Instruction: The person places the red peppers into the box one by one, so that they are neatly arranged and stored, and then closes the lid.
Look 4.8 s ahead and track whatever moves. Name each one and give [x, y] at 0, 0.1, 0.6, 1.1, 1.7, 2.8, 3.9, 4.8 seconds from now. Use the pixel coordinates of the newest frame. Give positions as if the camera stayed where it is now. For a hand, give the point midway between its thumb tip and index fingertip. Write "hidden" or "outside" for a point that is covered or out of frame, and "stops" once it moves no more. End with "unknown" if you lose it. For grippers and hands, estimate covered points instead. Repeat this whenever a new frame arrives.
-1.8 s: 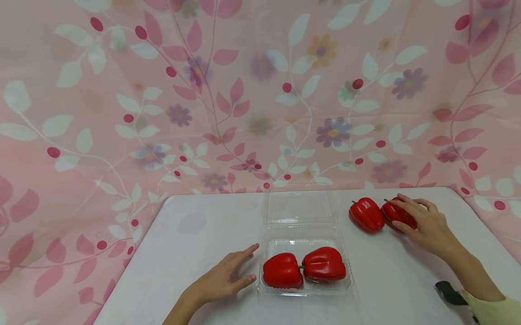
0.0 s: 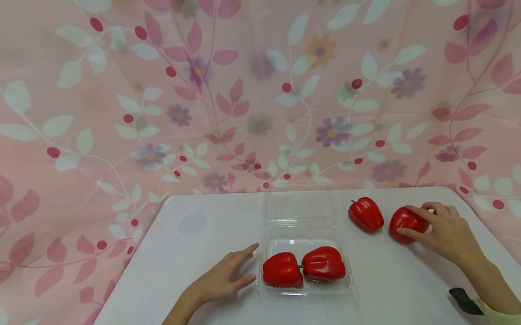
red bell pepper: [409, 224] [409, 225] [411, 228] [412, 230] [412, 230] [415, 230] [394, 217] [373, 214]
right hand: [408, 225] [409, 226] [413, 230] [417, 232] [416, 233] [418, 232] [400, 218] [377, 216]

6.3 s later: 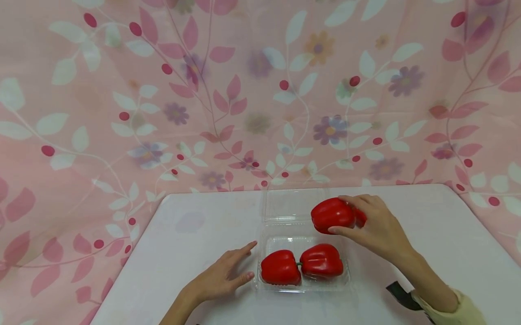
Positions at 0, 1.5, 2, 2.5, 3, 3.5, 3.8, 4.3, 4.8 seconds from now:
red bell pepper: [334, 216] [304, 224] [299, 225] [296, 227] [290, 230] [284, 231] [283, 231] [284, 236] [282, 237]
right hand: [334, 216] [303, 224] [298, 224] [295, 227] [289, 230] [282, 233] [281, 236] [286, 238] [289, 243]

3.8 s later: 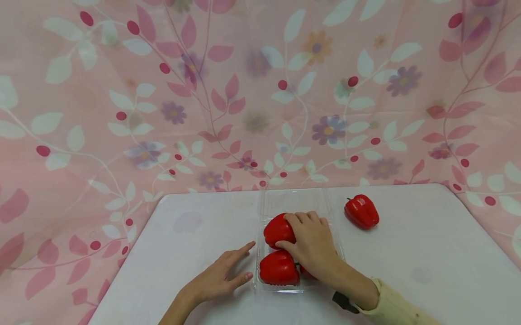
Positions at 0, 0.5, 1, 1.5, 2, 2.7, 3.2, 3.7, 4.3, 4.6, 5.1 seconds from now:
right hand: [280, 236] [285, 238] [288, 243] [292, 251] [292, 247] [302, 235] [311, 229] [323, 224] [333, 220] [337, 219] [342, 216]

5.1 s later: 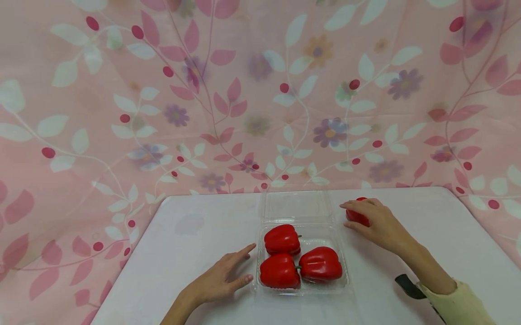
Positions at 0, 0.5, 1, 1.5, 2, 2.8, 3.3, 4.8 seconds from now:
red bell pepper: [363, 214] [363, 214] [363, 214] [363, 216] [362, 216] [364, 217] [365, 219] [368, 224]
right hand: [343, 218] [347, 216] [350, 214] [354, 214] [358, 212] [361, 212] [362, 212] [365, 216]

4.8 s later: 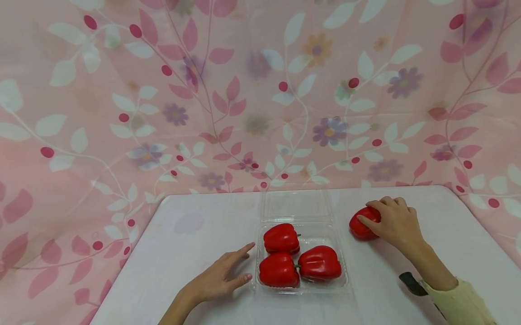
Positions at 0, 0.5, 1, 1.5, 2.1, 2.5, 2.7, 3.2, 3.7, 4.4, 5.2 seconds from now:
red bell pepper: [367, 223] [368, 223] [370, 224] [371, 224] [371, 224] [370, 223] [371, 224] [370, 224] [366, 219] [358, 214] [341, 214]
right hand: [365, 215] [364, 217] [368, 221] [373, 222] [373, 223] [373, 223] [373, 223] [373, 223] [370, 219] [362, 214] [345, 214]

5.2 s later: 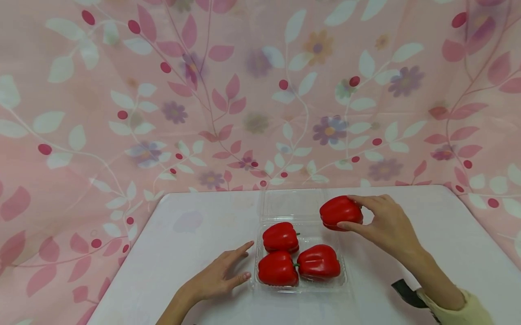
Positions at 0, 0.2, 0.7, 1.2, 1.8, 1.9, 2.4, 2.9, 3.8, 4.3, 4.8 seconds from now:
red bell pepper: [341, 213] [336, 214] [327, 219] [322, 222] [319, 226] [319, 226] [319, 227] [319, 231] [318, 233] stops
right hand: [345, 213] [340, 214] [331, 219] [325, 222] [322, 225] [322, 226] [321, 230] [320, 233] stops

